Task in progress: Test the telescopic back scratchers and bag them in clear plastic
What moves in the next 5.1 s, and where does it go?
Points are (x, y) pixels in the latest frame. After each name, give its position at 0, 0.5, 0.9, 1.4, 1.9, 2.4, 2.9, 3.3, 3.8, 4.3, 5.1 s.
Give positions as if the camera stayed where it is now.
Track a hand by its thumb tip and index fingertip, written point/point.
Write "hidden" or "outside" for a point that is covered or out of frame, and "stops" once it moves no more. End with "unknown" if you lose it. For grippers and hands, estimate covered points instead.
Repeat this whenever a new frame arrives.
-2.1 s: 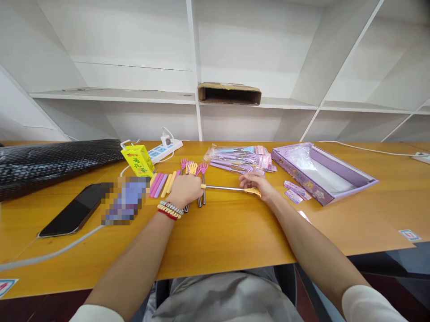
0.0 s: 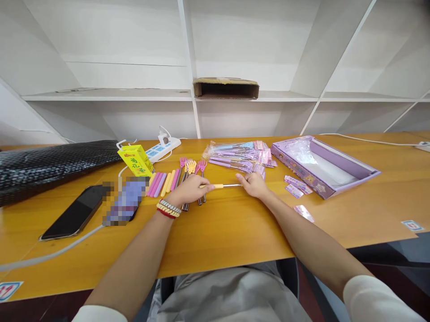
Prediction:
yellow telescopic back scratcher: (227, 186) (231, 186) (232, 187) (231, 191) (232, 191) (232, 194) (232, 179) (231, 187) (226, 186) (216, 186) (234, 162)
left hand: (213, 188)/(205, 195) (222, 189)/(210, 198) (225, 190)/(215, 198) (227, 192)/(218, 200) (230, 195)/(220, 200) (232, 197)/(223, 202) (226, 185)/(219, 195) (229, 190)/(226, 196) (222, 190)/(223, 188) (226, 186)/(224, 180) (186, 171)/(190, 170)
right hand: (237, 176)/(249, 189) (239, 174)/(246, 189) (237, 174)/(244, 188) (233, 180)/(242, 191) (234, 180)/(242, 190) (232, 182)/(240, 190) (256, 159)/(251, 159) (249, 162)/(247, 165) (241, 171)/(243, 167) (235, 175)/(232, 176) (308, 144)/(306, 154)

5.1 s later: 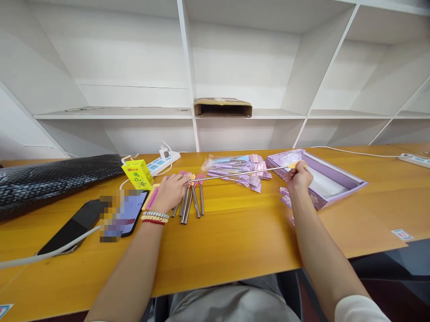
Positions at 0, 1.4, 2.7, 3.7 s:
yellow telescopic back scratcher: (232, 174) (230, 179) (204, 196) (217, 202)
left hand: (187, 183)/(190, 182) (173, 181)/(173, 176) (206, 195)/(207, 187) (223, 202)/(223, 199)
right hand: (299, 157)/(298, 166) (320, 174)/(309, 173) (233, 181)/(234, 191) (232, 183)/(233, 189)

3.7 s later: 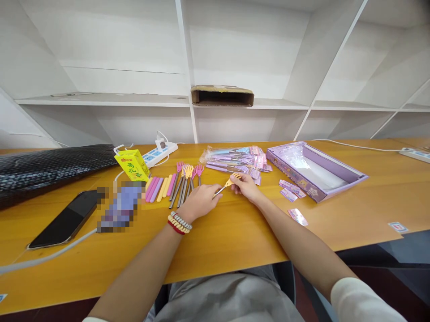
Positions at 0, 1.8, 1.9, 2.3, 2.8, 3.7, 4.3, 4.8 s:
yellow telescopic back scratcher: (215, 194) (218, 171) (211, 176) (207, 176) (216, 162) (212, 171) (219, 170) (226, 170)
left hand: (221, 195)/(221, 191) (198, 176)/(199, 177) (205, 178)/(205, 180) (205, 176)/(202, 180) (153, 165)/(150, 178) (148, 174)/(147, 171) (152, 178)/(143, 173) (159, 181)/(162, 175)
right hand: (231, 176)/(231, 182) (264, 156)/(265, 169) (238, 167)/(240, 179) (238, 165)/(238, 176) (322, 142)/(318, 155) (306, 156)/(304, 157) (312, 157)/(311, 159) (331, 160)/(319, 160)

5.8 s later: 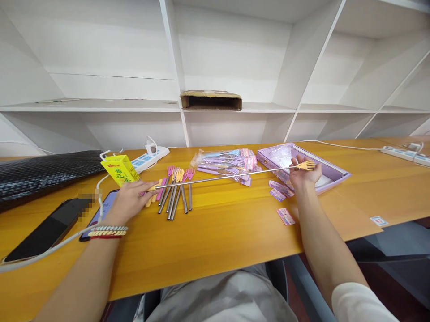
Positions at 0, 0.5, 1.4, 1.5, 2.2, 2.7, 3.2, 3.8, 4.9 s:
yellow telescopic back scratcher: (220, 178) (222, 180) (214, 193) (216, 192) (223, 198) (218, 192) (235, 185) (215, 186) (214, 185)
left hand: (155, 191)/(158, 184) (160, 195)/(155, 193) (214, 194)/(209, 197) (217, 194)/(212, 194) (224, 202)/(222, 201) (219, 195)/(220, 192) (225, 200)/(227, 201) (229, 200)/(220, 206) (227, 196)/(221, 205)
right hand: (321, 164)/(306, 160) (312, 161)/(307, 154) (234, 180)/(233, 184) (234, 180)/(234, 183) (237, 179)/(238, 185) (238, 178)/(237, 178) (259, 155)/(250, 164) (209, 162)/(215, 171) (208, 156)/(208, 169)

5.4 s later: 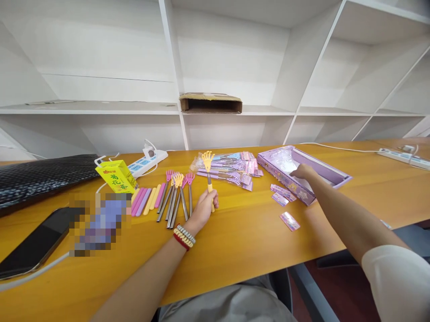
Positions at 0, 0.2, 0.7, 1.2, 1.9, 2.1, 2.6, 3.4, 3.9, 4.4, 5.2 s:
yellow telescopic back scratcher: (210, 183) (209, 183) (206, 182) (209, 185) (212, 198) (215, 202) (219, 209) (226, 217) (237, 208) (237, 209) (233, 199)
clear plastic bag: hidden hidden (296, 151) (234, 170) (231, 183) (234, 186) (233, 193) (228, 202) (195, 183) (191, 186) (184, 183)
left hand: (216, 190)/(216, 196) (216, 190)/(216, 197) (212, 188)/(212, 193) (213, 188)/(215, 189) (218, 191)/(217, 197) (222, 195)/(219, 203) (226, 200)/(227, 207) (222, 195)/(222, 197) (193, 179)/(192, 181) (196, 181)/(193, 183) (205, 183)/(199, 177)
right hand: (291, 174)/(296, 172) (294, 176)/(299, 174) (298, 148)/(298, 147) (236, 170)/(244, 167) (231, 184)/(242, 169) (235, 178)/(244, 169) (238, 173)/(237, 174) (221, 194)/(221, 194) (227, 184)/(220, 187) (223, 195)/(224, 198) (221, 193)/(229, 197)

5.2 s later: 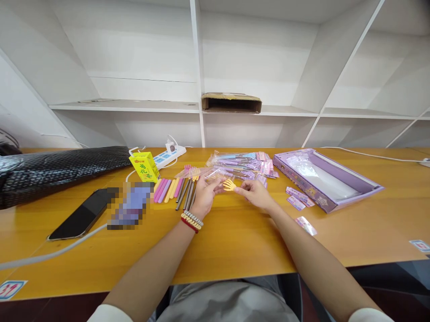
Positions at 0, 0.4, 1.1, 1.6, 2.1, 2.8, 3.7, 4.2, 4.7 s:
yellow telescopic back scratcher: (247, 196) (247, 191) (249, 191) (249, 190) (249, 190) (237, 188) (224, 188) (219, 185) (222, 180)
clear plastic bag: (202, 176) (205, 176) (206, 177) (206, 177) (206, 176) (200, 176) (198, 162) (206, 171) (217, 178)
left hand: (221, 178)/(215, 172) (222, 178)/(222, 178) (227, 182)/(231, 180) (224, 180)/(227, 178) (222, 179)/(224, 177) (218, 174)/(218, 176) (222, 177)/(224, 183) (219, 179)/(217, 178) (230, 187)/(228, 185)
right hand: (236, 189)/(243, 194) (237, 185)/(245, 190) (238, 185)/(244, 189) (239, 183)/(245, 188) (240, 182)/(247, 188) (238, 189)/(239, 183) (233, 207)/(231, 187) (235, 212)/(227, 189) (231, 209)/(229, 187)

